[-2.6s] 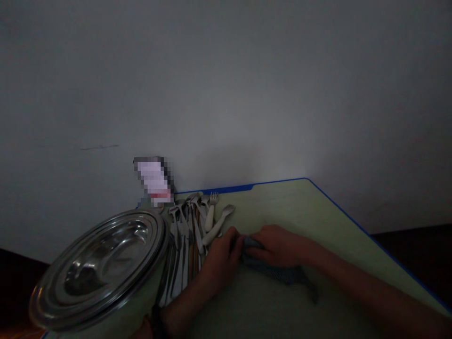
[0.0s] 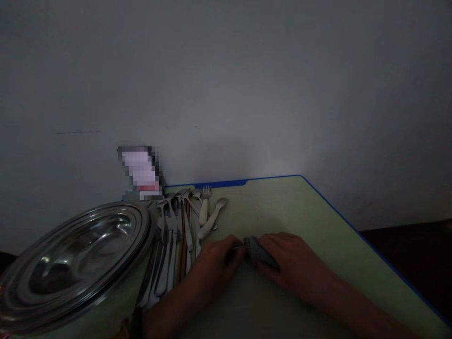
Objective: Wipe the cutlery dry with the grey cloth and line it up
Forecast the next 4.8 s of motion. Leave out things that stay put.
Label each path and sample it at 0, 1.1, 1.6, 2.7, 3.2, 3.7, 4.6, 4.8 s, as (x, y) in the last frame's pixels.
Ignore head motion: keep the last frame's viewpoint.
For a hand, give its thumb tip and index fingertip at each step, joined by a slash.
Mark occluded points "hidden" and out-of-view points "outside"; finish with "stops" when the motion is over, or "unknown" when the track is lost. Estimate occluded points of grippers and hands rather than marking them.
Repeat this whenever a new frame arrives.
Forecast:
grey cloth: (260, 252) (271, 251) (257, 248) (285, 268) (278, 263) (274, 253) (242, 245) (248, 250)
large white-handled fork: (245, 245) (250, 236) (241, 243) (255, 248) (254, 240) (248, 227) (222, 229) (228, 234)
left hand: (242, 249)/(246, 254) (233, 234)/(237, 233) (241, 246)/(242, 250) (249, 258)/(253, 236) (236, 233)/(239, 222) (224, 223)/(227, 211) (215, 221)/(220, 237) (220, 223)/(224, 241)
right hand: (257, 263)/(255, 254) (257, 246)/(258, 244) (251, 256)/(250, 247) (262, 255)/(263, 261) (261, 248)/(262, 252) (259, 236)/(253, 236) (232, 245)/(235, 242) (233, 243)/(239, 246)

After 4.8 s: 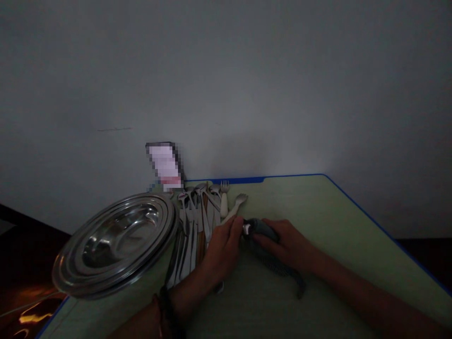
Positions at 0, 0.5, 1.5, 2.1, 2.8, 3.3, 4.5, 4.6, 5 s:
grey cloth: (268, 247) (283, 254) (282, 251) (283, 254) (288, 268) (296, 249) (295, 257) stops
large white-handled fork: (249, 229) (256, 236) (259, 236) (258, 239) (262, 235) (264, 232) (260, 232) stops
left hand: (242, 217)/(245, 236) (254, 231)/(257, 249) (253, 228)/(253, 238) (246, 230)/(250, 252) (256, 242)/(255, 260) (251, 226)/(252, 246) (260, 236)/(259, 244) stops
right hand: (254, 238)/(259, 242) (263, 243)/(262, 244) (264, 239)/(266, 245) (263, 245)/(265, 249) (260, 250)/(265, 257) (276, 239)/(277, 240) (264, 241)/(272, 248) stops

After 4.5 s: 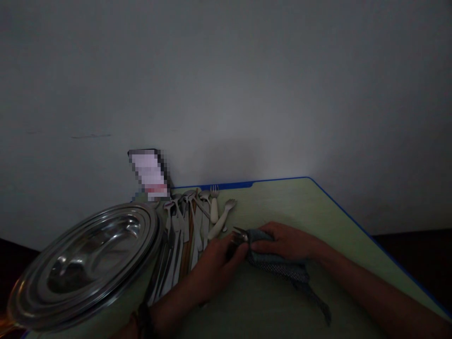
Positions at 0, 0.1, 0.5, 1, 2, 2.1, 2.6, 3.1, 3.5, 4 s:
grey cloth: (281, 265) (281, 266) (281, 266) (281, 266) (281, 265) (281, 266) (281, 266) (281, 265) (282, 265) (291, 263)
left hand: (247, 245)/(247, 253) (247, 246)/(246, 254) (247, 246)/(247, 254) (248, 246)/(248, 254) (248, 247)/(248, 253) (248, 247)/(248, 253) (248, 246)/(249, 254) (247, 247)/(248, 254) (248, 247)/(248, 255) (242, 237)/(244, 250)
right hand: (251, 250)/(260, 256) (251, 251)/(260, 257) (251, 251)/(261, 257) (251, 251)/(261, 257) (250, 251)/(261, 257) (251, 250)/(261, 257) (250, 250)/(259, 257) (250, 250)/(262, 257) (251, 250)/(262, 258) (266, 253)/(269, 255)

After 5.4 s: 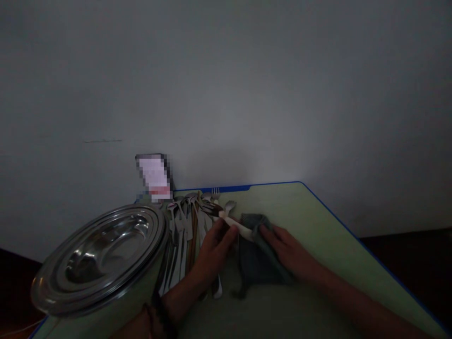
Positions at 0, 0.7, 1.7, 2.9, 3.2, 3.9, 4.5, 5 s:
grey cloth: (260, 256) (248, 218) (254, 217) (253, 217) (258, 214) (256, 215) (256, 221) (257, 220)
large white-handled fork: (228, 220) (242, 229) (248, 234) (250, 232) (255, 225) (252, 235) stops
left hand: (238, 228)/(239, 228) (244, 232)/(247, 235) (252, 245)/(258, 239) (254, 249)/(250, 260) (253, 248)/(251, 255) (256, 253)/(253, 258) (253, 247)/(255, 257) (254, 246)/(256, 257)
right hand: (260, 227)/(250, 232) (265, 222)/(258, 218) (254, 223)/(251, 215) (258, 214)/(252, 214) (262, 208)/(260, 207) (259, 215)/(256, 209) (260, 223)/(258, 213) (258, 215)/(255, 212)

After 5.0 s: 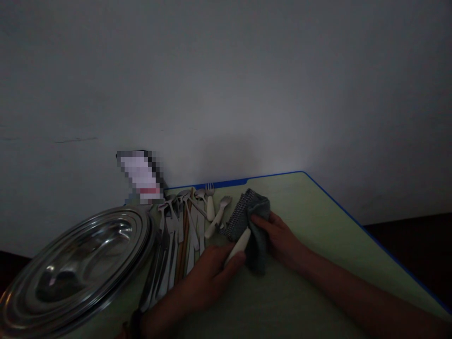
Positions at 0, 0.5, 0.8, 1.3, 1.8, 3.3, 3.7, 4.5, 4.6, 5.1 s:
grey cloth: (251, 221) (252, 222) (250, 225) (253, 226) (243, 210) (230, 217) (230, 210) (226, 162) (221, 169) (224, 186)
large white-handled fork: (245, 236) (245, 239) (242, 235) (243, 239) (213, 207) (174, 201) (168, 200) (161, 171) (171, 176) (194, 193)
left hand: (246, 253)/(250, 263) (246, 254)/(252, 264) (241, 246)/(244, 266) (241, 252)/(246, 265) (199, 222)/(207, 220) (166, 215)/(152, 224) (159, 211)/(142, 227) (161, 180)/(150, 208) (168, 185)/(157, 211) (190, 205)/(177, 229)
right hand: (251, 216)/(248, 212) (253, 212)/(249, 217) (251, 216)/(247, 214) (256, 210)/(250, 221) (244, 206)/(234, 199) (226, 204)/(227, 214) (220, 201)/(213, 204) (259, 126)/(215, 129) (255, 131)/(209, 137) (212, 184)/(210, 178)

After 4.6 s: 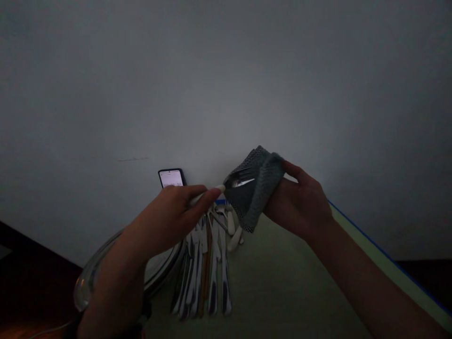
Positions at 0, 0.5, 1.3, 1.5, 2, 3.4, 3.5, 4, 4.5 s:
grey cloth: (254, 186) (255, 199) (258, 222) (256, 207) (271, 197) (242, 220) (243, 224) (249, 236) (266, 240)
large white-handled fork: (220, 189) (233, 203) (235, 216) (233, 205) (213, 201) (226, 191) (230, 192) (229, 208) (236, 214)
left hand: (220, 195)/(207, 214) (234, 210)/(219, 230) (237, 222)/(229, 237) (236, 213)/(222, 229) (215, 208)/(208, 222) (231, 197)/(230, 198) (233, 198)/(232, 201) (235, 210)/(229, 224) (221, 206)/(216, 224)
right hand: (280, 161)/(246, 163) (247, 197)/(243, 193) (252, 217)/(246, 216) (250, 202)/(249, 204) (265, 191)/(266, 196) (238, 205)/(229, 199) (236, 210)/(230, 207) (235, 217)/(238, 222) (253, 229)/(248, 229)

